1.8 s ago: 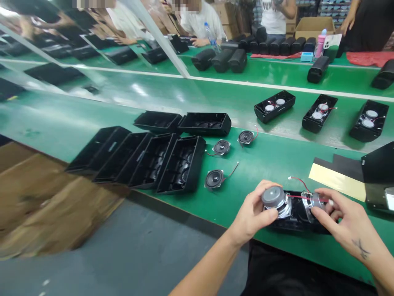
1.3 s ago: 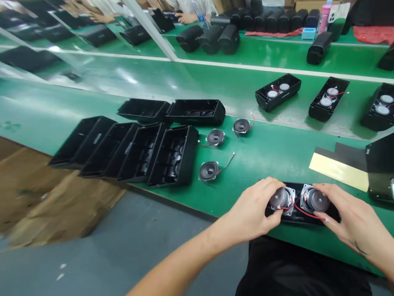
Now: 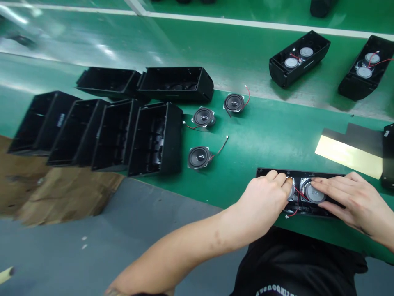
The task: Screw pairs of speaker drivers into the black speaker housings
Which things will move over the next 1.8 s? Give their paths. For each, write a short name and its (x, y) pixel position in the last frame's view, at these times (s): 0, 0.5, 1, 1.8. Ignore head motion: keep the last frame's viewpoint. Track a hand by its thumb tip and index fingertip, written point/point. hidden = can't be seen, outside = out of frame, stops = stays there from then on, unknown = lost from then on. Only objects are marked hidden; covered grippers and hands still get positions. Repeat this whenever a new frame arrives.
left hand: (276, 200)/(286, 188) (285, 199)/(289, 184) (285, 198)/(290, 182) (286, 200)/(291, 181)

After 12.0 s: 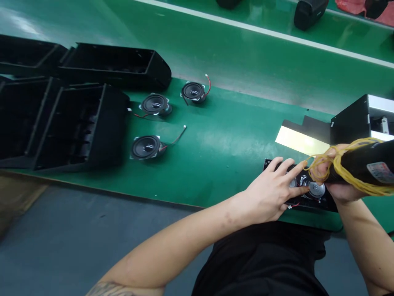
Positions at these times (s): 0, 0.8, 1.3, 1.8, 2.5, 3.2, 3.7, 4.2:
black electric screwdriver with yellow cord: (360, 164) outside outside outside (388, 140) (362, 148) (345, 150) outside
left hand: (288, 205)/(311, 188) (289, 200)/(311, 188) (286, 188)/(297, 174) (288, 193)/(295, 176) (289, 193)/(294, 176) (287, 193)/(292, 176) (285, 189)/(293, 174) (286, 186)/(294, 169)
right hand: (368, 160)/(326, 157) outside outside unknown

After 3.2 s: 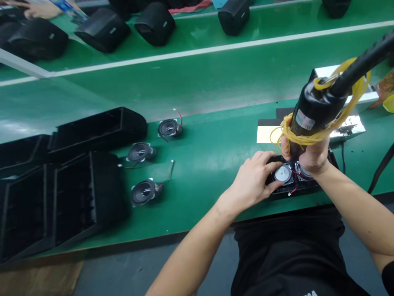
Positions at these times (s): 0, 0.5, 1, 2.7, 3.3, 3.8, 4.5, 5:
black electric screwdriver with yellow cord: (311, 118) (298, 126) outside hidden hidden (271, 138) (272, 131) (310, 121)
left hand: (281, 183)/(282, 165) (279, 180)/(282, 164) (278, 177)/(279, 159) (288, 183)/(272, 158) (287, 181)/(272, 158) (287, 180)/(273, 159) (286, 181)/(273, 158) (285, 182)/(272, 153)
right hand: (317, 135)/(286, 124) (308, 140)/(283, 140) outside unknown

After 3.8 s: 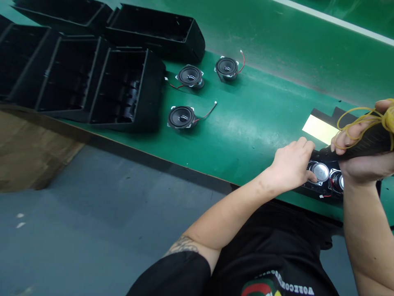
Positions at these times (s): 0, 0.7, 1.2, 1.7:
black electric screwdriver with yellow cord: (369, 138) (384, 133) outside outside
left hand: (314, 181)/(310, 155) (311, 181)/(309, 153) (313, 182)/(314, 149) (308, 181)/(320, 157)
right hand: outside/(369, 105) outside/(337, 136) outside unknown

